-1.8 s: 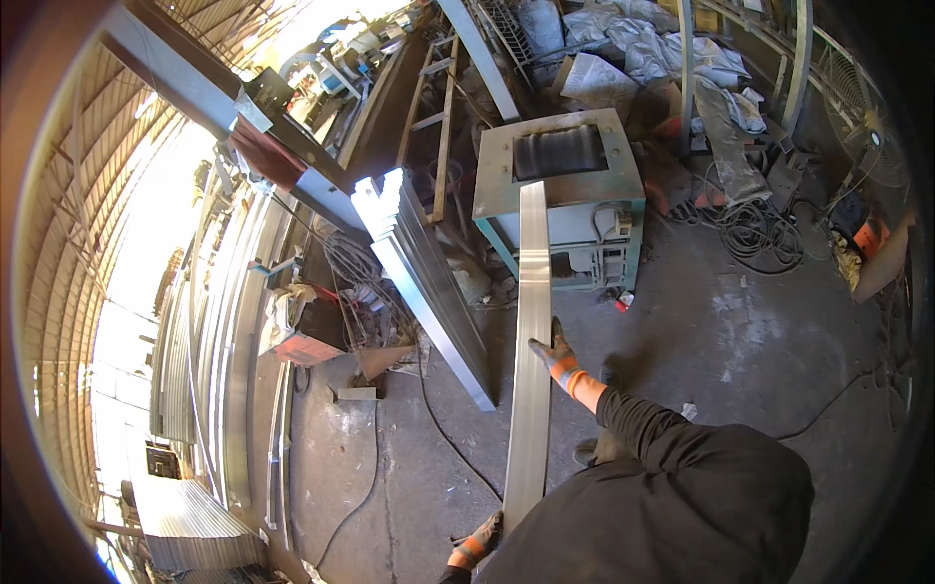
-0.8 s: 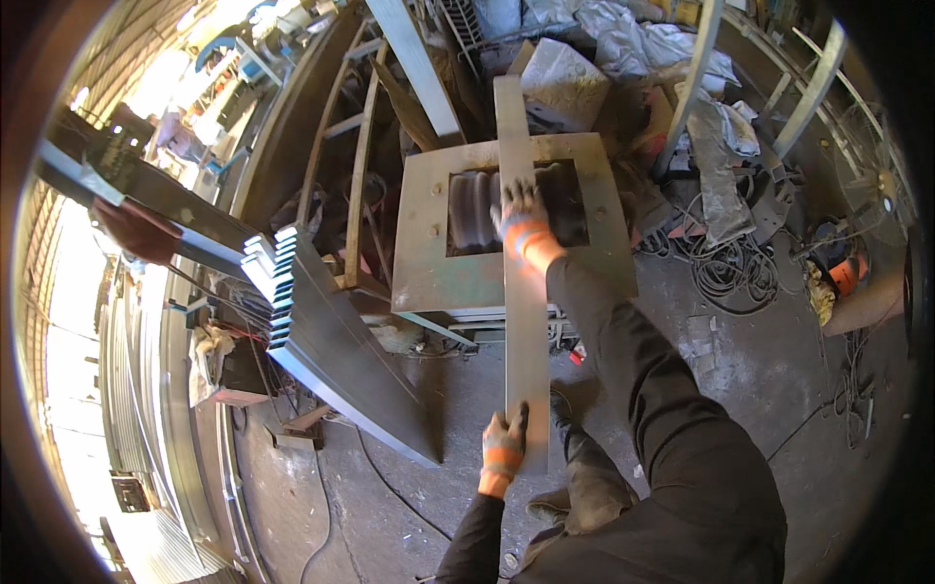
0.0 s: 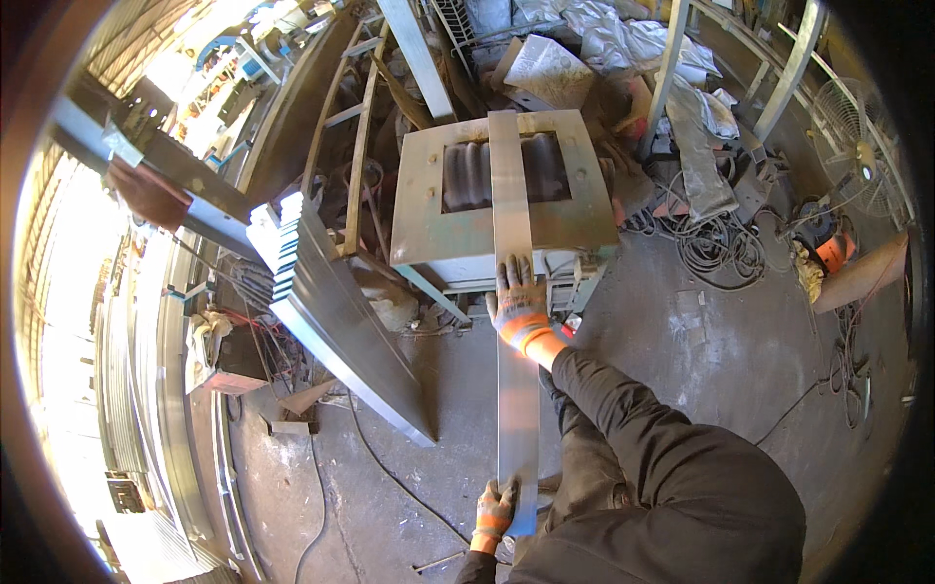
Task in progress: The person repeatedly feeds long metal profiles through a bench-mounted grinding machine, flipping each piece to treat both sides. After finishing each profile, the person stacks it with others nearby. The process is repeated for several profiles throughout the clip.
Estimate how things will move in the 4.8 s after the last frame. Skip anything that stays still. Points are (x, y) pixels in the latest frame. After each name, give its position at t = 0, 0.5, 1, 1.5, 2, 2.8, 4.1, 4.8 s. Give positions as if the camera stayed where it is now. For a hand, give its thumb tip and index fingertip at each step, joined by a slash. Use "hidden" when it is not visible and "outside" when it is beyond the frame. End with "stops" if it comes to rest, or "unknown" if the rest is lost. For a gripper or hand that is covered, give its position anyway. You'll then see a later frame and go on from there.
pair of long aluminium profiles: (516, 310) (506, 369) (504, 225) (509, 216) (491, 364) (288, 559) (505, 217) (500, 384)
left hand: (515, 483)/(504, 488) (508, 554)/(484, 561) (525, 397)/(494, 391) (524, 323)/(499, 330) (490, 530)/(470, 522) outside (522, 362)/(523, 358) (486, 557)/(485, 539)
right hand: (491, 295)/(503, 262) (482, 397)/(526, 350) (491, 206)/(498, 179) (490, 170)/(497, 151) (467, 352)/(483, 317) (350, 552)/(316, 542) (494, 170)/(501, 139) (487, 363)/(502, 320)

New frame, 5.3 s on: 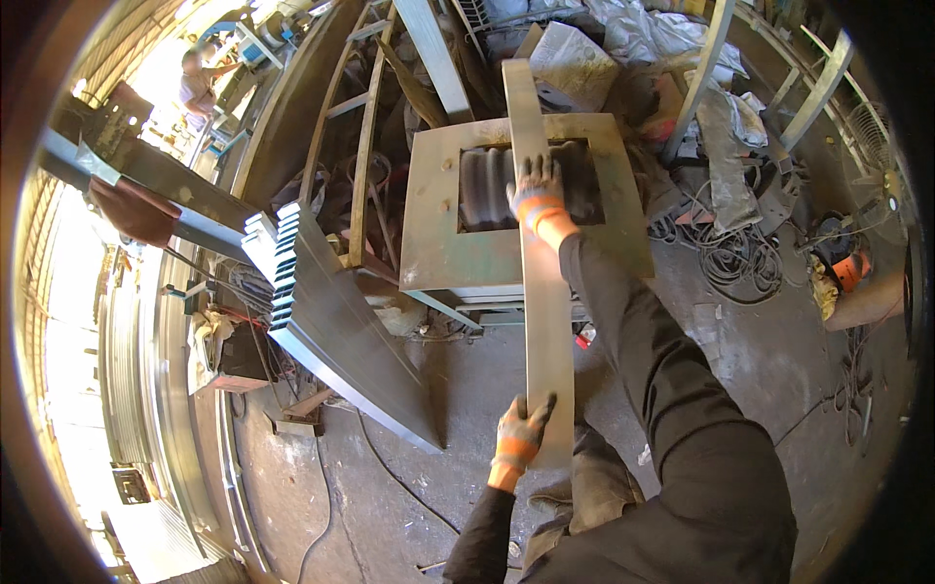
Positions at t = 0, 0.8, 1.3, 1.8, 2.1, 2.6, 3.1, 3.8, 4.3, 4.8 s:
pair of long aluminium profiles: (544, 263) (532, 402) (518, 340) (532, 255) (521, 349) (498, 429) (529, 253) (505, 467) (492, 522) (483, 519)
left hand: (552, 411)/(538, 401) (518, 556)/(516, 547) (522, 518)/(498, 514) (548, 414)/(519, 403) (523, 528)/(498, 516) outside/(447, 561) (544, 402)/(487, 363) outside/(459, 583) outside outside
right hand: (509, 184)/(528, 157) (511, 388)/(523, 347) (506, 279)/(518, 237) (520, 186)/(522, 149) (512, 308)/(520, 262) (506, 400)/(527, 359) (506, 167)/(524, 143) (480, 443)/(502, 408) (512, 504)/(507, 487) (477, 508)/(488, 478)

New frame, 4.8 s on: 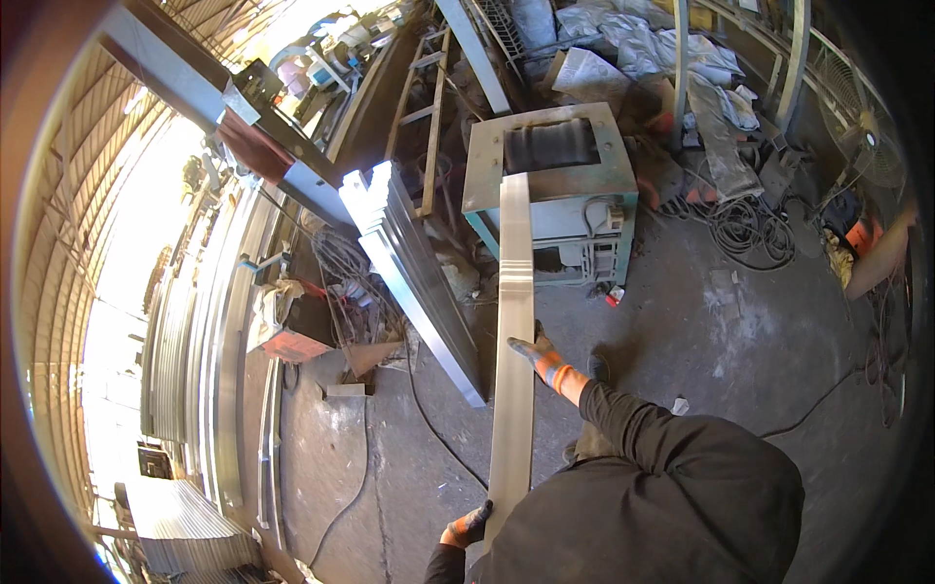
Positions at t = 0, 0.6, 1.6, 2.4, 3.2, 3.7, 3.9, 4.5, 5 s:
pair of long aluminium profiles: (514, 353) (506, 341) (497, 342) (510, 302) (552, 157) (551, 223) (546, 279) (541, 230) (545, 157)
left hand: (488, 507)/(502, 505) (496, 495)/(510, 502) (483, 491)/(502, 490) (536, 483)/(483, 457) (557, 220)/(553, 220) (551, 356)/(546, 345) (541, 426)/(535, 412) (563, 390)/(526, 355) (566, 234)/(543, 205)
right hand: (509, 338)/(519, 321) (508, 329)/(519, 317) (522, 334)/(508, 332) (515, 300)/(504, 298) (535, 130)/(541, 117) (539, 222)/(543, 194) (533, 281)/(540, 248) (545, 223)/(545, 202) (534, 131)/(540, 119)

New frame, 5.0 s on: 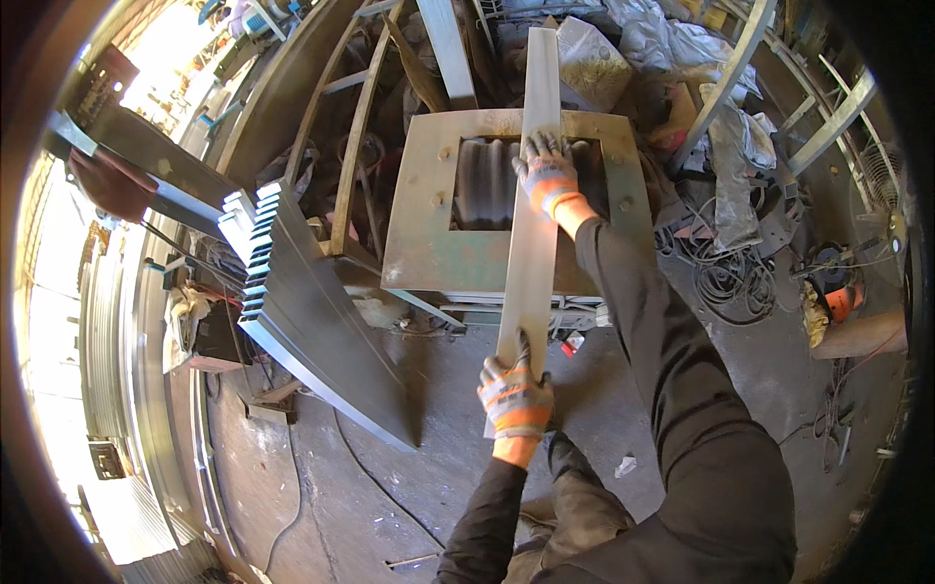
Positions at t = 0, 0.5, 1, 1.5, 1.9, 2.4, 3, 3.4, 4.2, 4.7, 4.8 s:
pair of long aluminium profiles: (533, 234) (512, 382) (472, 507) (237, 460) (182, 422) (267, 344) (275, 290) (271, 305) stops
pair of long aluminium profiles: hidden hidden (330, 377) (330, 377) (330, 377) (330, 377) (330, 377) (327, 367) (320, 454) (403, 570) (401, 578)
single long aluminium profile: hidden hidden hidden hidden hidden hidden hidden (277, 318) (359, 374) (322, 361) (324, 357)
left hand: (545, 378)/(517, 329) (512, 551)/(486, 524) outside (291, 529)/(203, 506) (206, 430)/(180, 433) (274, 348)/(250, 348) (279, 300)/(253, 302) (298, 335)/(258, 336) (299, 460)/(244, 453) outside outside
right hand: (515, 162)/(528, 138) (493, 363)/(509, 326) (488, 450)/(481, 438) (322, 546)/(313, 515) (390, 451)/(375, 421) (530, 417)/(545, 398) (463, 424)/(481, 407) (479, 424)/(497, 405) (344, 377)/(355, 354) (295, 341)/(316, 329) (306, 349)/(325, 324)

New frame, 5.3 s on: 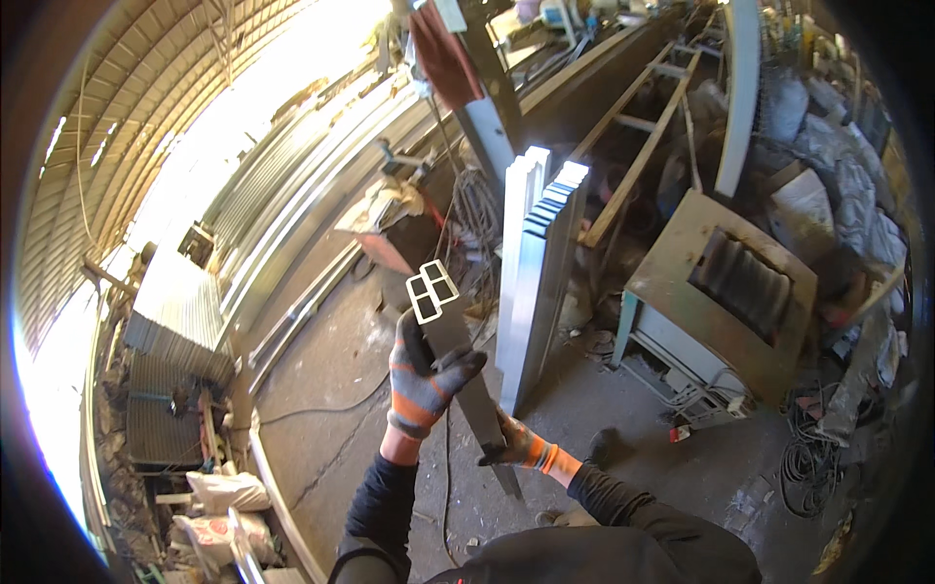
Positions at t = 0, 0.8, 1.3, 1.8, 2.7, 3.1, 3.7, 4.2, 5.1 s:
pair of long aluminium profiles: (465, 377) (672, 412) (689, 380) (744, 316) (636, 434) (643, 426) (742, 318) (694, 381) (702, 353)
left hand: (478, 362)/(440, 312) (456, 571)/(440, 528) (556, 490)/(552, 486) (689, 369)/(694, 389) (505, 524)/(510, 542) (504, 545)/(508, 534) (718, 380)/(705, 380) (609, 499)/(601, 489) (622, 483)/(613, 456)
right hand: (480, 469)/(485, 396) (763, 392)/(736, 375) (724, 346)/(761, 328) (770, 238)/(776, 223) (647, 419)/(677, 393) (672, 408)/(691, 391) (760, 238)/(771, 232) (709, 339)/(728, 323) (723, 313)/(741, 293)

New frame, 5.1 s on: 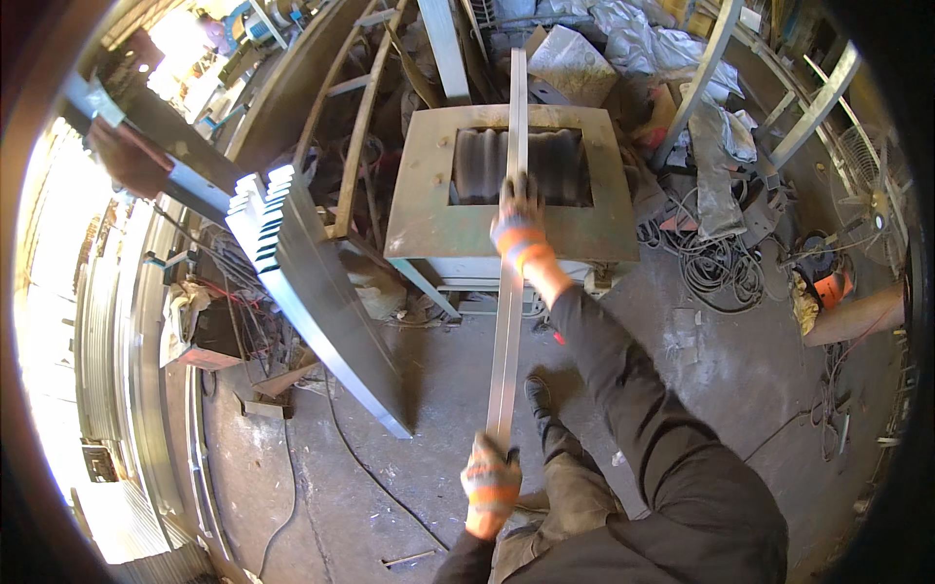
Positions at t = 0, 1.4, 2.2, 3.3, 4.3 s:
pair of long aluminium profiles: (513, 263) (501, 434) (539, 199) (487, 490) (496, 500)
left hand: (517, 452)/(483, 435) outside/(452, 566) (542, 309)/(542, 292) outside outside
right hand: (501, 213)/(510, 179) (494, 409)/(510, 375) (514, 136)/(517, 115) (461, 515)/(510, 472) (479, 524)/(512, 480)

